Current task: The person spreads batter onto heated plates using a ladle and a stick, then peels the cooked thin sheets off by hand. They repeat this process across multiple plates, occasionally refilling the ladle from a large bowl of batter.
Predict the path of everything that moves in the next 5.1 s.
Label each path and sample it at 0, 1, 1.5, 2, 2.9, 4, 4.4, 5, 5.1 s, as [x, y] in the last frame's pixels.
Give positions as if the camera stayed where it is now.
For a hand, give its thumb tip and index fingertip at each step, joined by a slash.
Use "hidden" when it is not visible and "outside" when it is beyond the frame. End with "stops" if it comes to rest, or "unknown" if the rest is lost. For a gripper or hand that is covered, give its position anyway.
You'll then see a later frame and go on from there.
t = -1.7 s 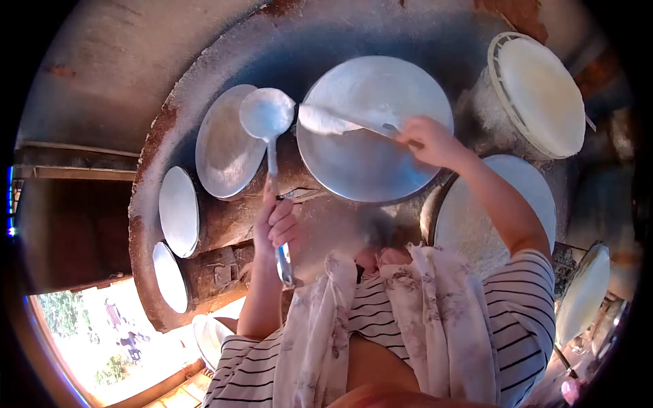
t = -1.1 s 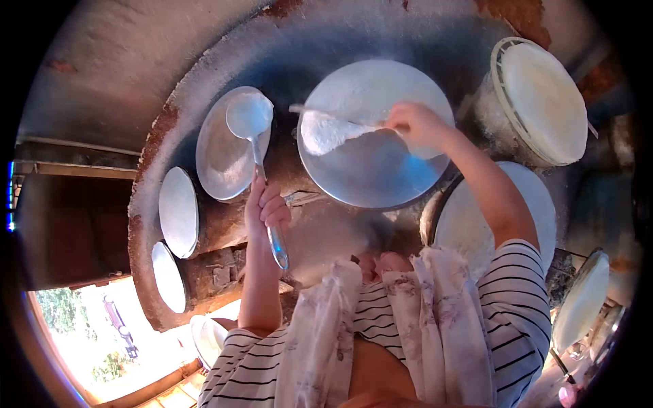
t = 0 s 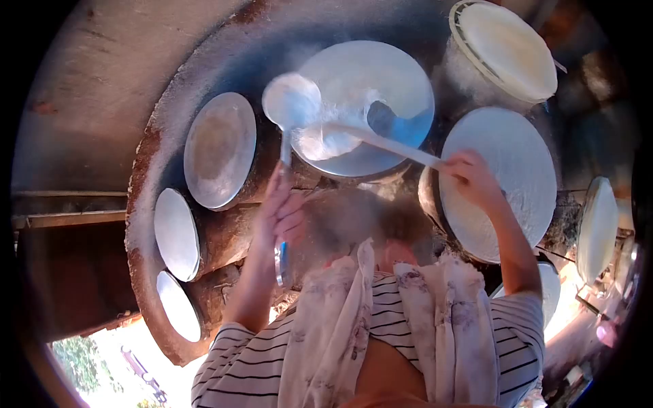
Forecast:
metal ladle: [286, 148] [181, 198] [221, 170] [300, 148] [332, 119] [202, 159] [211, 155] [207, 130] [202, 133]
flat wooden spreading stick: [393, 146] [362, 165] [377, 190] [405, 173] [437, 147] [406, 123] [254, 151] [239, 133] [235, 137]
left hand: [280, 188]/[281, 162] [184, 229]/[185, 200] [219, 207]/[221, 178] [287, 181]/[300, 150] [331, 116]/[317, 132] [201, 159]/[194, 173] [213, 154]/[210, 161] [211, 147]/[208, 130] [208, 146]/[205, 131]
right hand: [460, 174]/[447, 166] [352, 179]/[363, 168] [372, 208]/[381, 193] [416, 225]/[419, 211] [441, 185]/[446, 171] [409, 172]/[417, 156] [263, 193]/[267, 175] [252, 177]/[251, 162] [247, 182]/[246, 170]

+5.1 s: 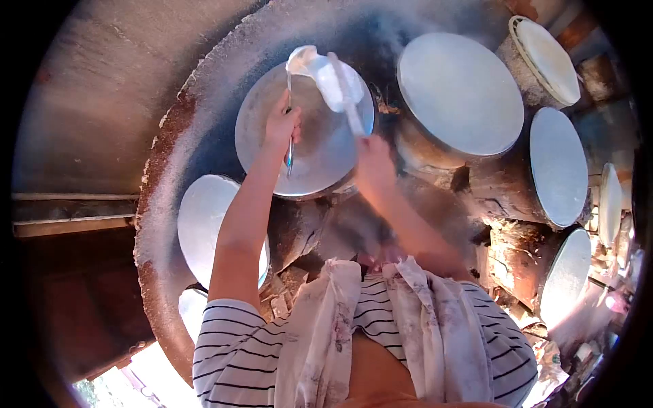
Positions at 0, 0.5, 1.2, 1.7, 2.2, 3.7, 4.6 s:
metal ladle: [290, 94] [268, 96] [229, 136] [236, 144] [246, 167] [301, 208] [227, 230]
flat wooden spreading stick: [349, 102] [340, 85] [325, 89] [316, 69] [291, 97] [297, 127] [349, 166]
left hand: [301, 110]/[289, 94] [264, 130]/[266, 103] [243, 150]/[232, 136] [258, 171]/[238, 153] [275, 178]/[252, 175] [335, 236]/[307, 224] [245, 256]/[227, 227]
right hand: [363, 158]/[361, 144] [365, 137]/[358, 120] [359, 134]/[350, 121] [362, 95]/[346, 87] [335, 94]/[323, 94] [341, 85]/[327, 92] [387, 190]/[375, 177]

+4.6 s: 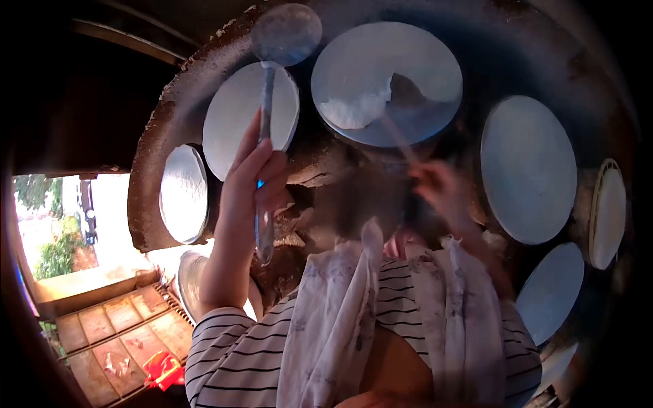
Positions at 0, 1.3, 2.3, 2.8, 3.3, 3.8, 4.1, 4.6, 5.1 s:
metal ladle: [266, 112] [246, 151] [394, 75] [359, 88] [377, 129] [175, 221] [177, 310] [228, 277] [228, 277]
flat wooden spreading stick: [402, 143] [416, 144] [436, 106] [435, 111] [386, 123] [454, 149] [277, 211] [171, 157] [159, 160]
left hand: [264, 144]/[268, 110] [267, 189]/[254, 149] [396, 96]/[388, 71] [361, 84]/[356, 97] [386, 132]/[381, 142] [174, 238]/[180, 260] [178, 308]/[184, 319] [205, 257]/[193, 251] [175, 235]/[172, 234]
right hand: [415, 187]/[415, 169] [413, 176]/[415, 169] [451, 143]/[452, 127] [461, 150]/[459, 137] [402, 175]/[403, 162] [455, 181]/[461, 168] [311, 259]/[309, 248] [199, 177]/[202, 167] [177, 164]/[178, 159]

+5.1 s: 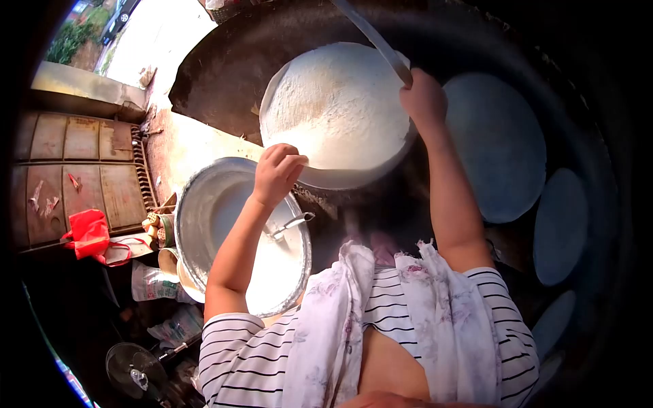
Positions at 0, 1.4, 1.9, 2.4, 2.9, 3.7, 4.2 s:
flat wooden spreading stick: [377, 43] [568, 171] [587, 155] [589, 142] [623, 256] outside [528, 404]
thin round cooked sheet: [336, 108] [502, 149] [533, 124] [548, 91] [594, 266] [556, 399] [544, 374]
thin round cooked sheet: [490, 146] hidden [521, 137] [534, 98] [600, 181] hidden hidden
left hand: [302, 164]/[303, 160] [489, 200]/[495, 197] [546, 131]/[551, 128] [601, 119]/[602, 113] unknown
right hand: [406, 85]/[408, 79] [553, 203]/[554, 209] [576, 184]/[575, 188] [584, 154]/[572, 150] [597, 275]/[603, 262] outside [525, 393]/[522, 395]

